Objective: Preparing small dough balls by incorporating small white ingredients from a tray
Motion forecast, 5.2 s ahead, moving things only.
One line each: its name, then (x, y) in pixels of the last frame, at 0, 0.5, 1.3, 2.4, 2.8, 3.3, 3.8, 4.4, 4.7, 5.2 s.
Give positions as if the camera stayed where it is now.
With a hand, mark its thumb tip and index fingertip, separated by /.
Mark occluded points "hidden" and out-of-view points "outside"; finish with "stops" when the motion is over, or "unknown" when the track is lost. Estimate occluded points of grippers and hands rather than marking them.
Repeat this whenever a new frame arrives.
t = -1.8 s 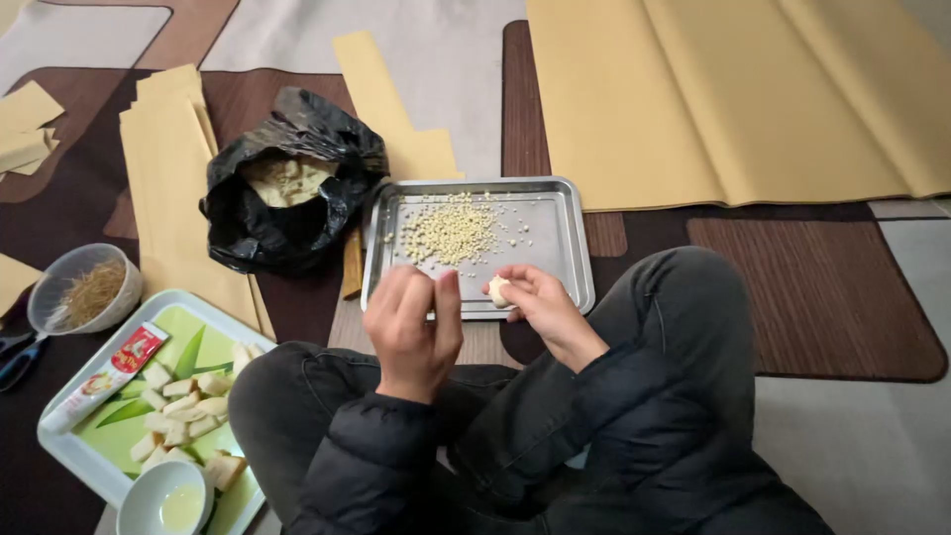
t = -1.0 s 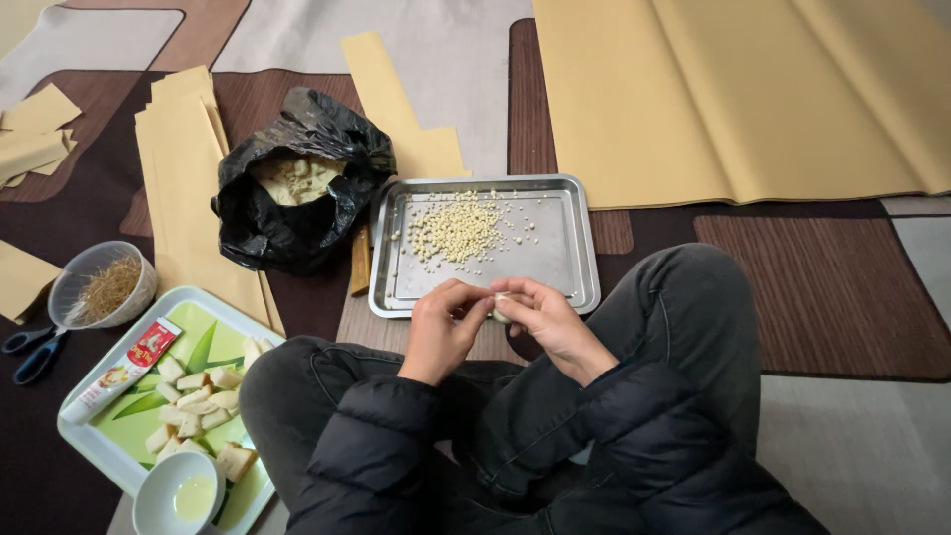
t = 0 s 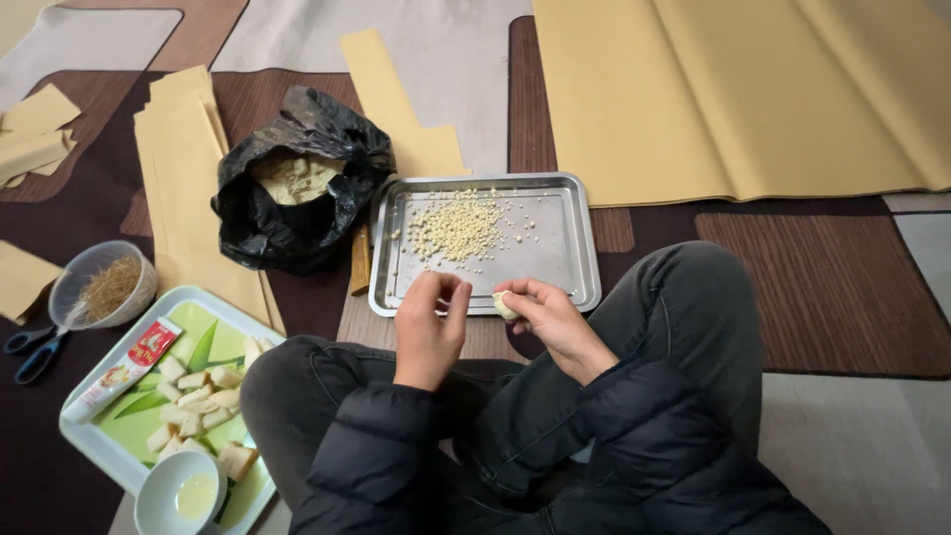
small lump of pale dough: (505, 305) (519, 307) (520, 305) (515, 310) (515, 310) (515, 311) (513, 312) (522, 308) (514, 315) (561, 244)
small piece of white bread: hidden hidden (168, 427) (165, 465) (163, 482) (148, 487) (145, 493) (162, 417) hidden hidden
left hand: (468, 284)/(462, 295) (410, 273)/(389, 236) (171, 437)/(167, 425) (157, 487)/(157, 488) (149, 489)/(150, 481) (132, 489)/(135, 487) (128, 514)/(136, 495) (144, 449)/(139, 422) (424, 422)/(425, 394) (448, 285)/(456, 283)
right hand: (503, 297)/(495, 288) (525, 297)/(511, 295) (523, 292)/(514, 296) (519, 298)/(509, 301) (519, 298)/(509, 300) (519, 298)/(508, 301) (516, 299)/(506, 302) (526, 296)/(514, 299) (527, 298)/(513, 298) (567, 235)/(552, 235)

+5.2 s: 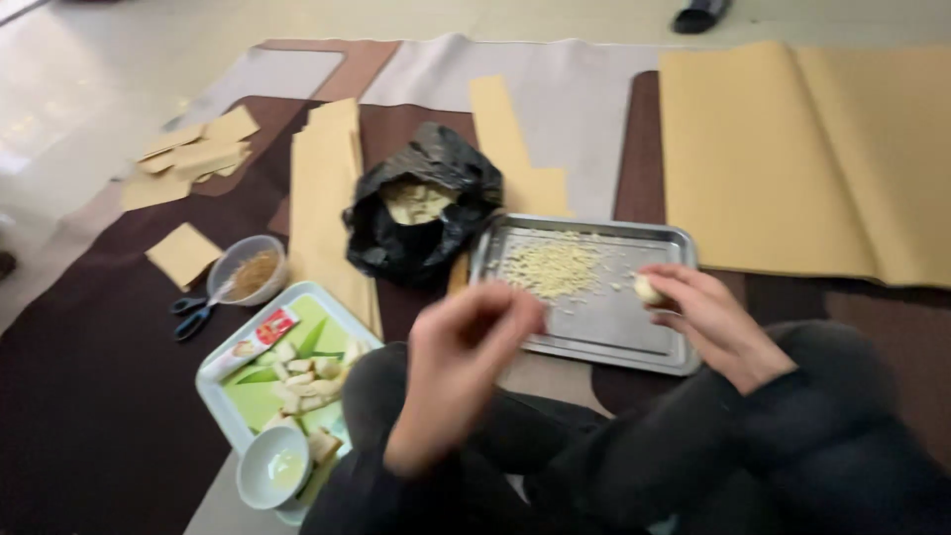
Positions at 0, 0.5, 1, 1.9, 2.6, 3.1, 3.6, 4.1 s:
small lump of pale dough: (648, 288) (611, 259) (585, 258) (591, 259) (589, 270) (580, 277) (578, 279) (583, 269)
left hand: (532, 319)/(539, 318) (580, 252)/(576, 230) (581, 256)/(581, 251) (541, 231)/(545, 239) (552, 240)/(547, 221) (571, 270)/(572, 267) (555, 248)/(557, 253) (549, 234)/(546, 254)
right hand: (656, 280)/(640, 278) (612, 258)/(607, 239) (583, 266)/(576, 245) (587, 258)/(577, 257) (587, 256)/(576, 259) (576, 264)/(566, 266) (575, 269)/(567, 280) (582, 264)/(572, 263)

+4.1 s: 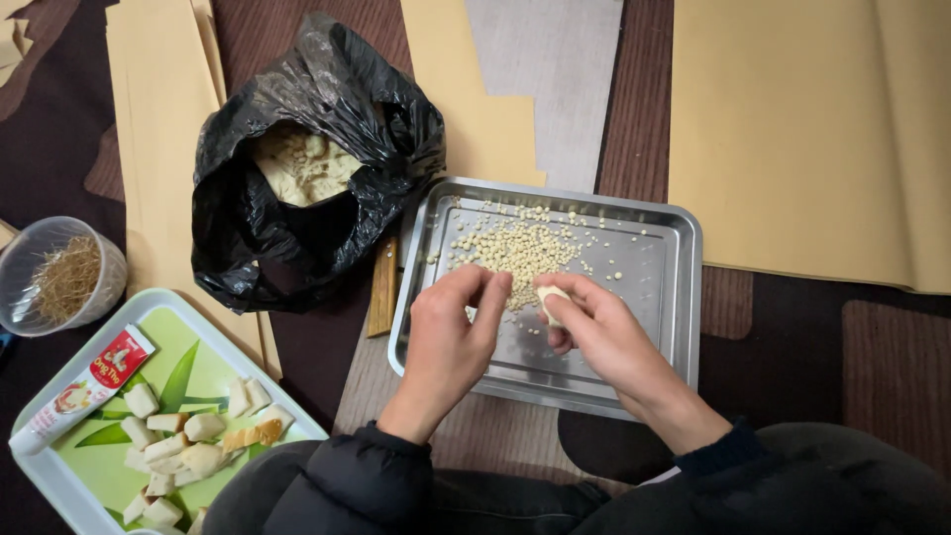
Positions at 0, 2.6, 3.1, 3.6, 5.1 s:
small lump of pale dough: (553, 303) (508, 310) (508, 304) (494, 314) (559, 337)
left hand: (505, 277)/(500, 306) (503, 300)/(516, 283) (512, 287)/(523, 276) (488, 308)/(499, 280) (542, 327)/(544, 329)

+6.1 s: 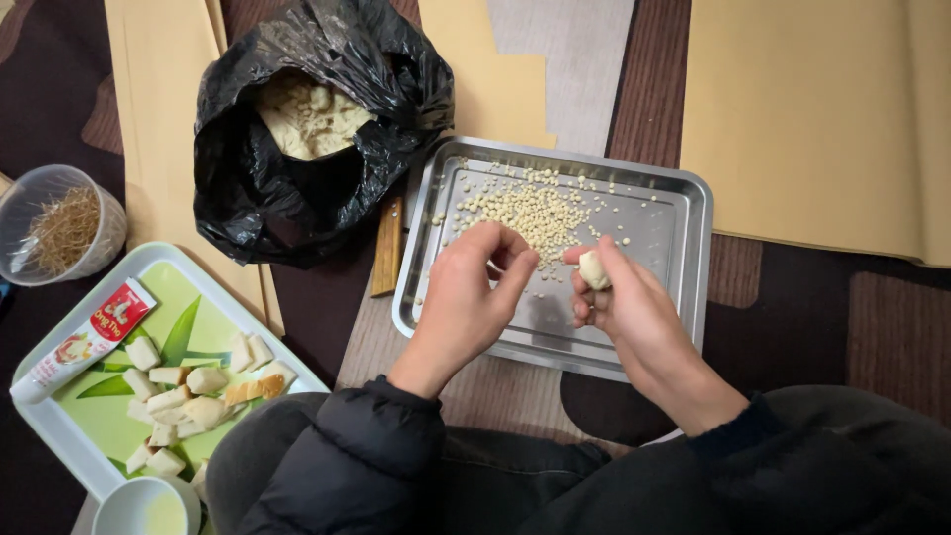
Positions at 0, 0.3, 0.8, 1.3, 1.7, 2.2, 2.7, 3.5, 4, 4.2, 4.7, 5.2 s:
small lump of pale dough: (593, 269) (593, 273) (570, 286) (580, 288) (580, 281) (582, 279) (573, 287) (573, 295) (573, 297) (577, 296) (569, 286) (567, 293)
left hand: (535, 257)/(522, 267) (526, 231)/(511, 254) (555, 286)/(558, 284) (532, 243)/(534, 251) (516, 235)/(516, 248) (537, 269)/(514, 300) (536, 269)/(541, 241) (491, 227)/(502, 239) (524, 238)/(502, 268) (515, 235)/(510, 251) (535, 262)/(502, 294) (556, 283)/(561, 279)
right hand: (608, 237)/(564, 259) (611, 237)/(561, 260) (566, 258)/(541, 265) (571, 261)/(560, 287) (583, 252)/(552, 272) (600, 241)/(553, 265) (574, 264)/(545, 266) (564, 271)/(554, 294) (578, 255)/(549, 274) (579, 261)/(552, 268) (569, 273)/(561, 262) (563, 278)/(545, 258)

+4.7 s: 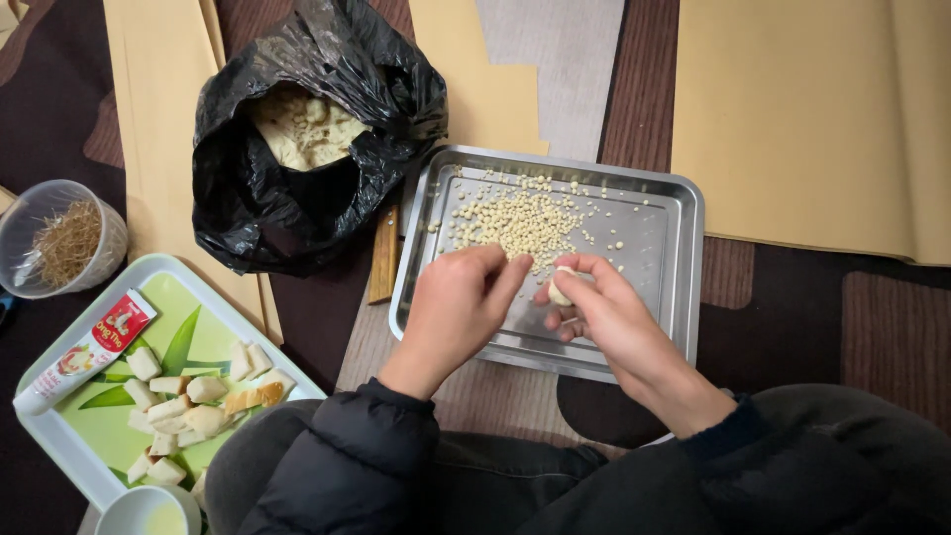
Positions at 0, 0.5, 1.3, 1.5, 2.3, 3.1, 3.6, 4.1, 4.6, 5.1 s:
left hand: (526, 265)/(495, 297) (547, 285)/(552, 282) (492, 233)/(496, 244) (504, 231)/(488, 270) (542, 281)/(507, 313) (549, 296)/(555, 279) (509, 247)/(515, 254) (509, 239)/(504, 265) (532, 265)/(519, 276) (532, 254)/(507, 288)
right hand: (561, 275)/(553, 265) (555, 280)/(537, 261) (561, 274)/(539, 277) (562, 272)/(538, 275) (565, 279)/(550, 257) (558, 280)/(533, 271) (556, 281)/(535, 283) (564, 270)/(535, 273) (552, 280)/(542, 266) (554, 283)/(539, 266)

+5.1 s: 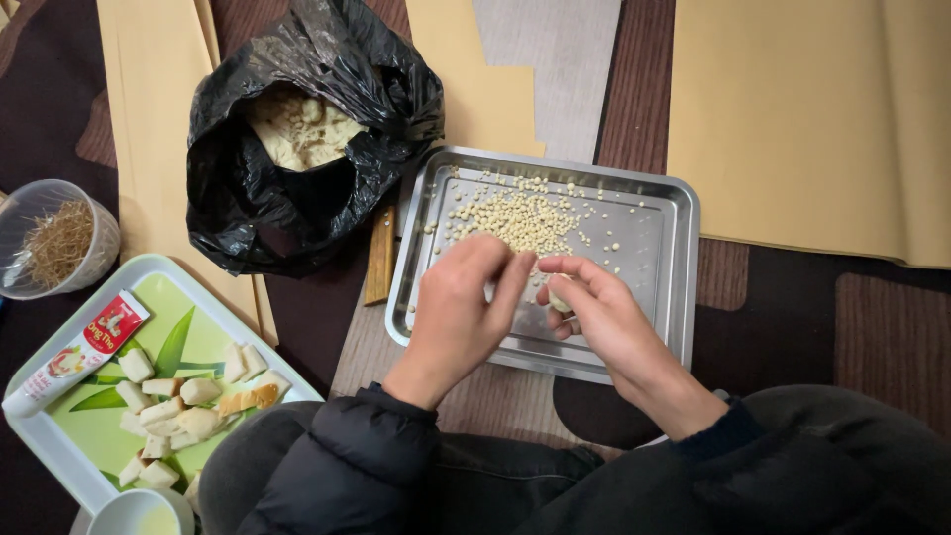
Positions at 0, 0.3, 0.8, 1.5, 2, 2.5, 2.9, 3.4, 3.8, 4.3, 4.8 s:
left hand: (531, 255)/(506, 289) (540, 290)/(541, 275) (530, 280)/(521, 287) (523, 256)/(500, 285) (544, 291)/(507, 319) (543, 295)/(549, 277) (538, 280)/(536, 291) (503, 242)/(511, 255) (513, 254)/(515, 262) (521, 259)/(514, 280) (507, 254)/(501, 220)
right hand: (553, 284)/(537, 267) (555, 280)/(539, 263) (546, 283)/(526, 278) (568, 267)/(539, 265) (568, 267)/(536, 263) (559, 273)/(531, 261) (552, 281)/(530, 266) stops

